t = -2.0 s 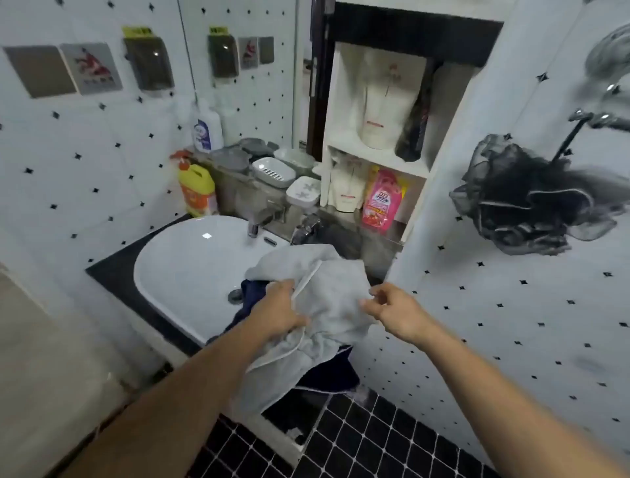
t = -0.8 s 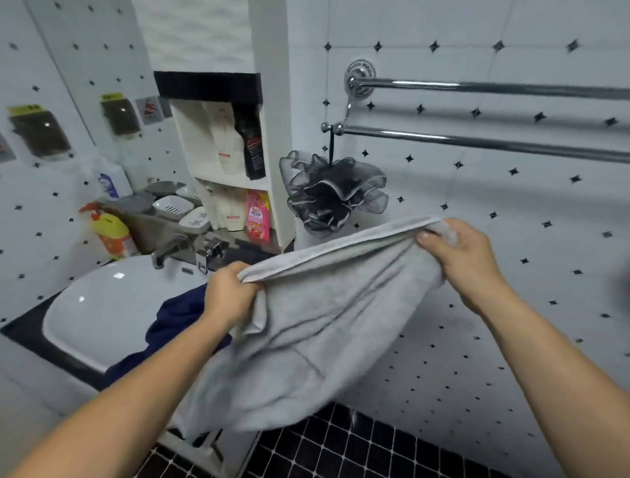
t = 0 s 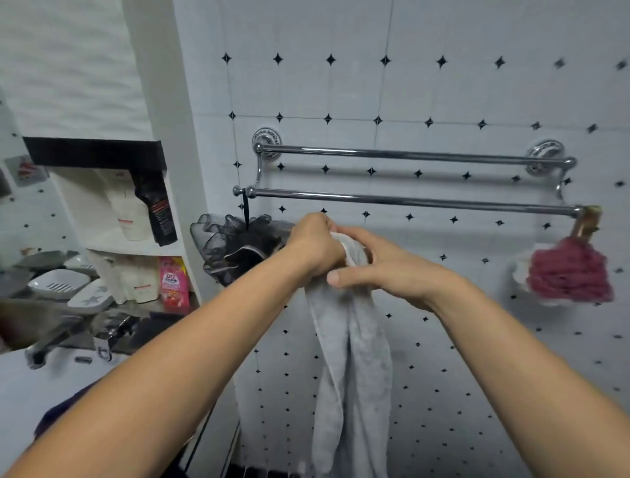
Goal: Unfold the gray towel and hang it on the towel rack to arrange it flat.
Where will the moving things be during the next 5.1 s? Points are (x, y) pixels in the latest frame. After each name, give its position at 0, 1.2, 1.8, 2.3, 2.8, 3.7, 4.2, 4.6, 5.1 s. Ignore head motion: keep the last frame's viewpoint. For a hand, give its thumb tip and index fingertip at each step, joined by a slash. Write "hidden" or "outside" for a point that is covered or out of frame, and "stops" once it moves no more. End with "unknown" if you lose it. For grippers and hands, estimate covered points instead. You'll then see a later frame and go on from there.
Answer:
gray towel: (349, 365) (399, 334) (402, 375) (375, 398) (361, 397) (356, 385) (359, 377) (369, 382) (389, 410)
left hand: (343, 254)/(340, 242) (370, 329)/(362, 317) (359, 277)/(364, 286) (400, 287)/(403, 298) (364, 299)/(351, 320) (325, 240)/(335, 254) (301, 231)/(309, 243) (303, 263)/(315, 251) (288, 249)/(287, 256)
right hand: (334, 285)/(319, 239) (416, 236)/(415, 220) (476, 263)/(476, 276) (373, 293)/(387, 253) (370, 300)/(368, 290) (400, 391)/(414, 383) (476, 369)/(494, 367) (535, 340)/(552, 348) (504, 381)/(499, 368)

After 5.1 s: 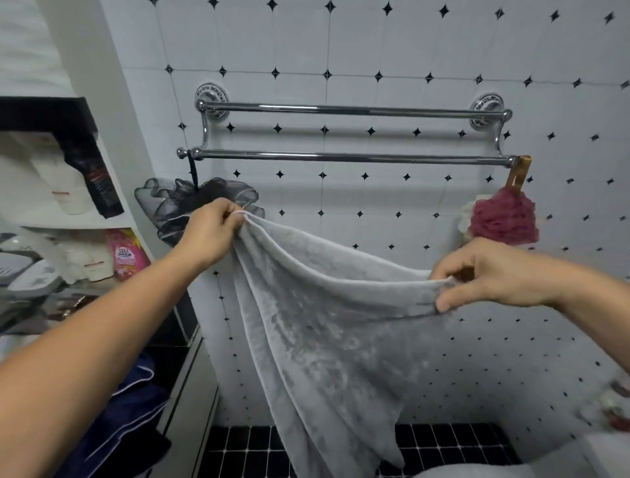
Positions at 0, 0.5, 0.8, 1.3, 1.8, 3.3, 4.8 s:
gray towel: (340, 350) (339, 354) (337, 324) (371, 365) (342, 326) (361, 307) (352, 318)
left hand: (239, 211)/(239, 218) (259, 238)/(259, 245) (250, 198)/(255, 201) (270, 240)/(273, 248) (272, 196)/(273, 205) (268, 213)/(271, 221) (260, 225)/(263, 233)
right hand: (435, 311)/(433, 302) (440, 282)/(470, 273) (450, 234)/(472, 230) (452, 271)/(465, 265) (450, 263)/(475, 261) (454, 241)/(455, 227) (433, 236)/(435, 232)

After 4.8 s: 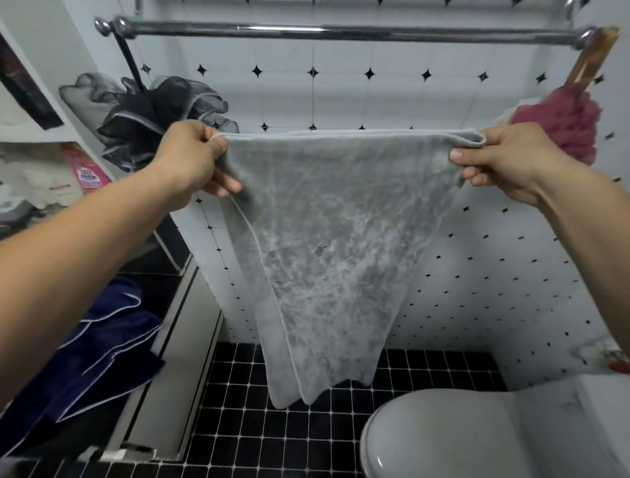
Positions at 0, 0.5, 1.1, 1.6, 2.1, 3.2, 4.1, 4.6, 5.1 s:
gray towel: (335, 256) (346, 208) (337, 125) (347, 69) (356, 58) (360, 62) (335, 122) (337, 133) (332, 105)
left hand: (220, 137)/(224, 148) (242, 73)/(250, 77) (249, 16)/(242, 19) outside outside outside (274, 141)/(279, 154) (266, 218)/(267, 231) (264, 153)/(253, 149)
right hand: (448, 156)/(453, 150) (462, 89)/(457, 95) (454, 13)/(456, 26) outside outside outside (436, 145)/(424, 157) (393, 241)/(387, 258) (416, 140)/(417, 133)

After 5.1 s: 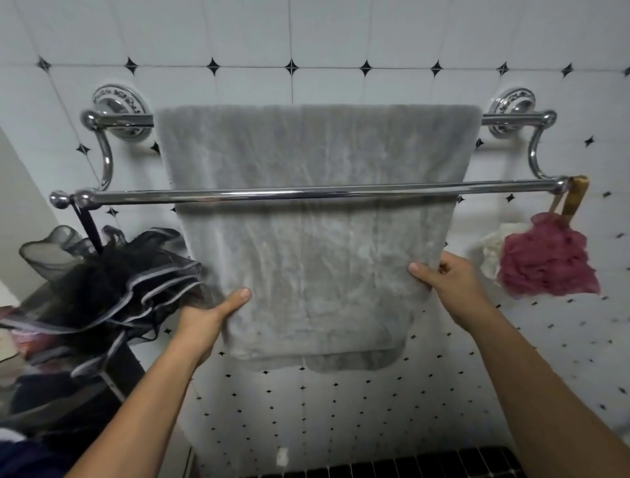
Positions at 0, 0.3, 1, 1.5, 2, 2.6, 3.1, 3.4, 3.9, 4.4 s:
gray towel: (320, 237) (328, 253) (328, 238) (335, 233) (340, 226) (344, 232) (333, 242) (331, 227) (356, 234) (341, 233)
left hand: (249, 297)/(234, 283) (261, 316)/(258, 310) (144, 141)/(155, 152) (199, 149)/(208, 140) (204, 135)/(210, 127) (204, 126)/(193, 121) (220, 137)/(199, 132) (186, 78)/(179, 99) (245, 164)/(232, 163) (218, 102)/(206, 119)
right hand: (411, 266)/(411, 260) (420, 285)/(422, 288) (444, 110)/(436, 105) (443, 119)/(444, 114) (462, 110)/(458, 95) (480, 111)/(479, 99) (452, 154)/(462, 157) (470, 170)/(485, 166) (497, 151)/(493, 138) (495, 202)/(494, 218)

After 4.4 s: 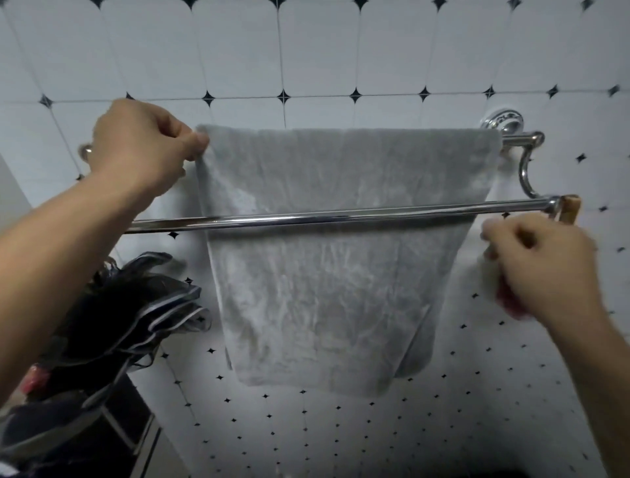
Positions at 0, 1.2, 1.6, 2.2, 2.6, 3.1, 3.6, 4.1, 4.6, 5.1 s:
gray towel: (335, 256) (325, 251) (356, 262) (335, 251) (336, 256) (329, 252) (340, 255) (341, 256) (360, 248) (358, 243)
left hand: (210, 133)/(199, 149) (195, 140)/(178, 148) (225, 155)/(200, 165) (190, 113)/(187, 121) (219, 130)/(241, 122) (218, 136)/(213, 138) (227, 108)/(226, 114) (193, 171)/(190, 188) (228, 170)/(229, 164) (205, 156)/(206, 161)
right hand: (486, 223)/(487, 239) (386, 395)/(385, 388) (435, 404)/(440, 407) (444, 242)/(444, 252) (457, 198)/(456, 200) (427, 111)/(431, 110) (409, 113)/(410, 124) (475, 149)/(495, 143) (481, 141)/(491, 129) (511, 117)/(501, 125)

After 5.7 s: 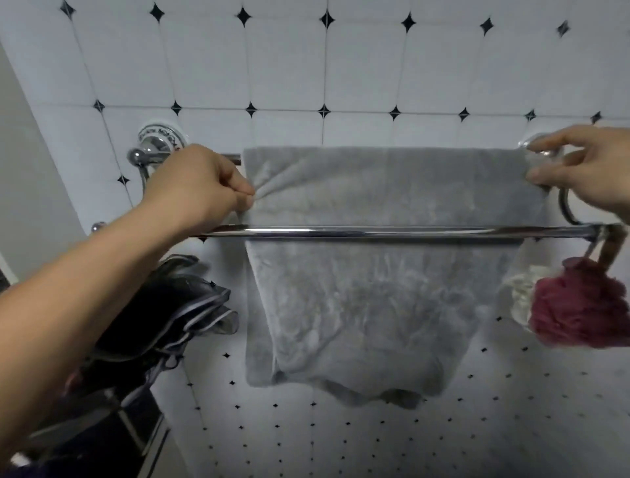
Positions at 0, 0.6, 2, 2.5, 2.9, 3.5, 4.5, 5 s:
gray towel: (374, 271) (370, 265) (373, 270) (368, 266) (369, 270) (366, 257) (367, 262) (369, 268)
left hand: (251, 204)/(251, 200) (242, 159)/(243, 162) (255, 150)/(251, 151) (246, 144)/(236, 154) (254, 153)/(240, 121) (291, 323)/(274, 311) (272, 346)/(266, 359) (280, 265)/(281, 270)
right hand: (527, 177)/(532, 147) (525, 184)/(540, 158) (525, 147)/(515, 142) (538, 150)/(540, 153) (515, 177)/(523, 151) (437, 342)/(437, 323) (423, 377)/(432, 367) (455, 274)/(450, 269)

